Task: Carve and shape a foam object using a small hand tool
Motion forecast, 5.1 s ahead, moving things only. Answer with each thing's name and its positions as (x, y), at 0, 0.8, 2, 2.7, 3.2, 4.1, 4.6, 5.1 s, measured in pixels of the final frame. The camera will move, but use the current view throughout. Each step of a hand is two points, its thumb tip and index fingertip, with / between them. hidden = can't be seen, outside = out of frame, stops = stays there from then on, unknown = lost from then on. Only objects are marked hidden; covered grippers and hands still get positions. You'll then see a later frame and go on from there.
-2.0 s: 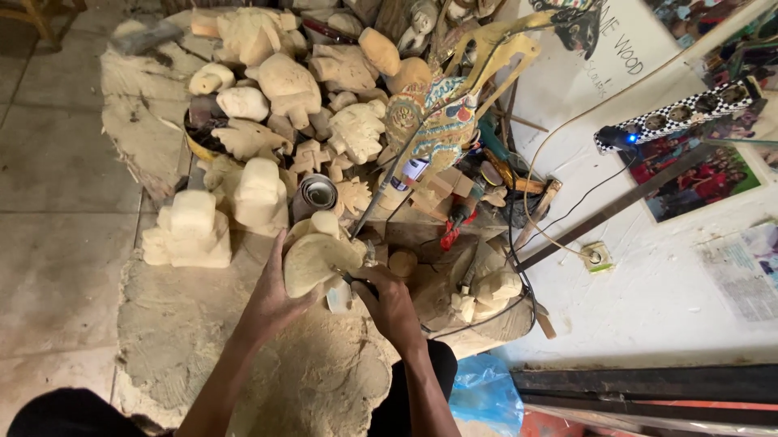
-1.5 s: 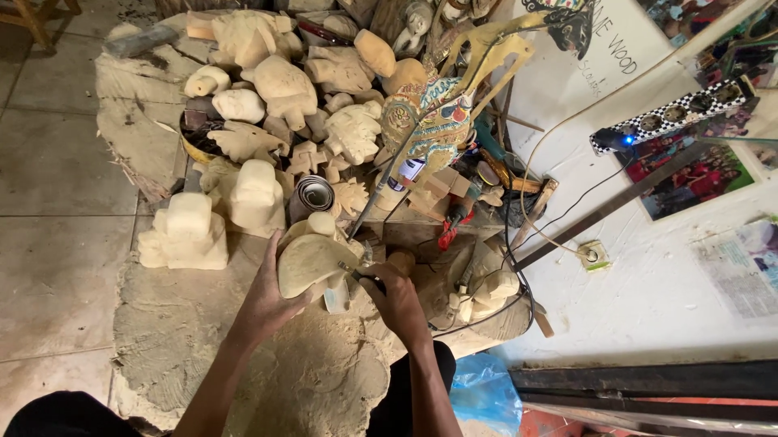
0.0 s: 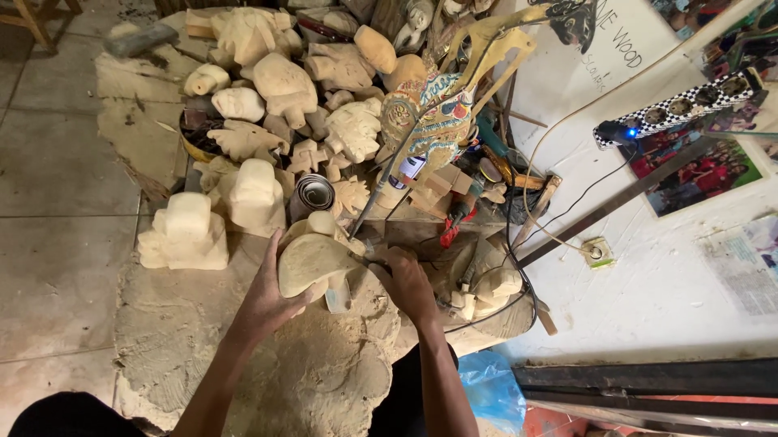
small black corded carving tool: (377, 263) (354, 245) (338, 249) (347, 250) (347, 252) (336, 246) (337, 251) (362, 244)
right hand: (367, 266)/(370, 262) (339, 250)/(338, 242) (322, 253)/(319, 245) (340, 260)/(338, 252) (328, 252)/(328, 247) (326, 249)/(325, 244) (320, 252)/(317, 244) (360, 243)/(354, 232)

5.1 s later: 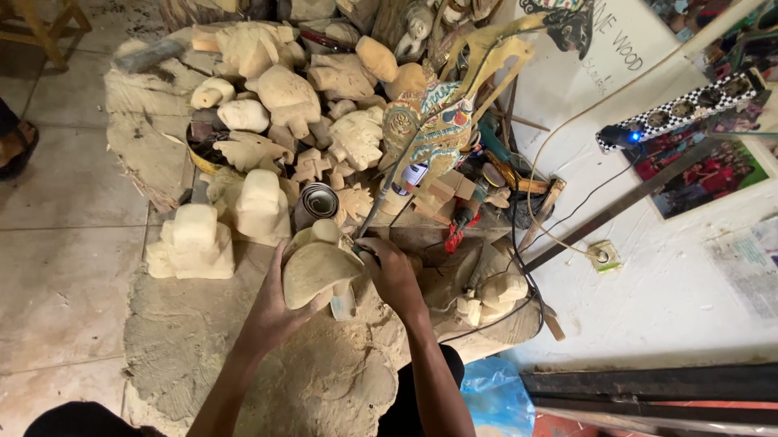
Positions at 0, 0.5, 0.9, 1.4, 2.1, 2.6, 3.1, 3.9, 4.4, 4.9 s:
pale carved foam figure: (316, 271) (316, 270) (314, 274) (289, 273) (295, 279) stops
small black corded carving tool: (365, 250) (367, 255) (368, 267) (373, 274) (365, 275) (353, 284) (352, 289) (352, 298) (350, 306) (346, 286)
left hand: (325, 304)/(287, 236) (319, 316)/(293, 262) (312, 307)/(281, 266) (243, 265)/(275, 242) (255, 278)/(302, 236) (279, 313)/(281, 253) (291, 313)/(288, 252) stops
right hand: (362, 249)/(357, 239) (363, 258)/(358, 252) (361, 268)/(357, 259) (371, 271)/(366, 265) (364, 272)/(357, 268) (347, 288)/(342, 277) (343, 289)/(344, 294) (349, 299)/(346, 305) (346, 304)/(342, 306) (340, 284)/(337, 289)

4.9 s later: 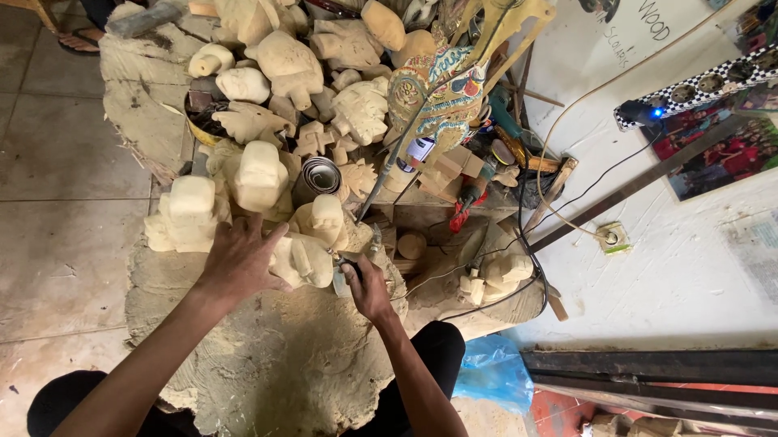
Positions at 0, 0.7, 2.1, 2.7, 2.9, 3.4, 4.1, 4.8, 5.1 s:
small black corded carving tool: (349, 265) (351, 280) (344, 270) (343, 271) (342, 271) (342, 277) (341, 270) (341, 279) (342, 280)
right hand: (342, 263)/(339, 267) (347, 279)/(341, 283) (340, 265)/(334, 261) (339, 265)/(331, 265) (339, 267)/(331, 266) (338, 271)/(332, 272) (338, 271)/(333, 271) (338, 278)/(332, 274) (335, 280)/(330, 277)

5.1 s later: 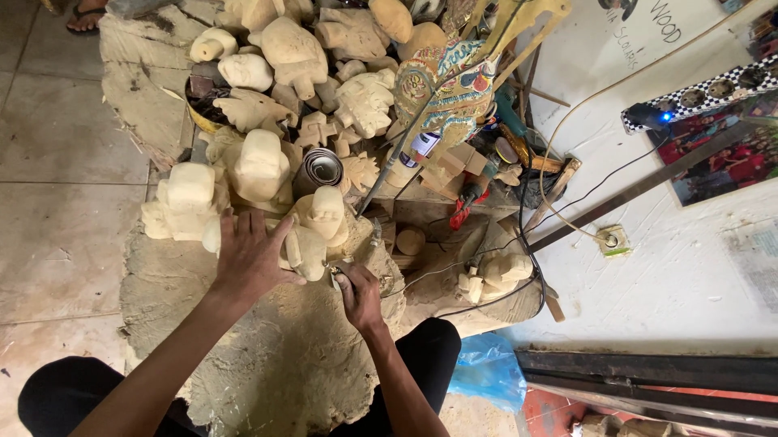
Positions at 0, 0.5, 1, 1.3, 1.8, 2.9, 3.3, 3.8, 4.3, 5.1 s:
small black corded carving tool: (342, 274) (338, 257) (340, 270) (343, 256) (344, 257) (347, 265) (346, 262) (347, 269) (346, 257) (347, 252)
right hand: (334, 274)/(329, 271) (334, 257)/(329, 256) (336, 272)/(331, 265) (334, 259)/(338, 253) (337, 260)/(344, 260) (340, 268)/(349, 271) (339, 267)/(343, 265) (336, 272)/(345, 276) (336, 259)/(344, 265) (338, 255)/(341, 256)

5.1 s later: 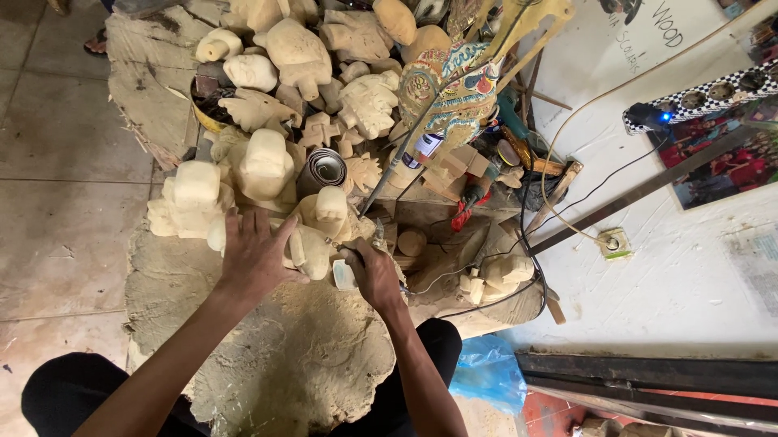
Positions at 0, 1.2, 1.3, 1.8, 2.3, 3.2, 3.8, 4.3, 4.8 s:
pale carved foam figure: (294, 248) (292, 249) (290, 248) (292, 248) (291, 249) (290, 249) (293, 250) (283, 256) (287, 267)
small black corded carving tool: (350, 251) (348, 259) (346, 261) (348, 264) (348, 263) (348, 275) (349, 267) (352, 262) (357, 263)
left hand: (303, 286)/(291, 220) (298, 282)/(291, 218) (298, 283)/(289, 218) (301, 284)/(288, 218) (301, 285)/(290, 218) (301, 282)/(289, 218) (303, 288)/(291, 223) (287, 291)/(282, 228) (287, 294)/(289, 242)
right hand: (341, 254)/(345, 255) (339, 259)/(342, 266) (336, 264)/(338, 272) (339, 267)/(341, 267) (338, 262)/(340, 265) (332, 269)/(331, 272) (337, 268)/(340, 268) (345, 257)/(345, 260) (352, 263)/(352, 264)

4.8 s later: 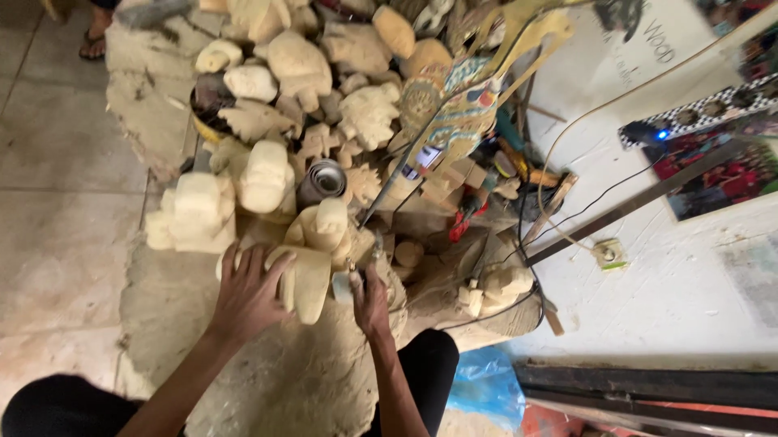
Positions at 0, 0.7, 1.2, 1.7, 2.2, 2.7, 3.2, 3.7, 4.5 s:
small black corded carving tool: (359, 274) (358, 272) (357, 276) (351, 272) (349, 277) (348, 284) (347, 291) (347, 277) (343, 282)
left hand: (287, 306)/(292, 253) (313, 310)/(302, 244) (324, 310)/(299, 245) (321, 313)/(298, 244) (323, 311)/(299, 243) (322, 311)/(298, 242) (323, 310)/(298, 243) (320, 316)/(299, 242) (306, 298)/(299, 240)
right hand: (354, 274)/(353, 275) (351, 274)/(353, 270) (357, 286)/(354, 272) (355, 279)/(344, 265) (352, 283)/(342, 271) (353, 290)/(344, 281) (353, 297)/(343, 288) (349, 285)/(343, 274) (348, 288)/(338, 280)

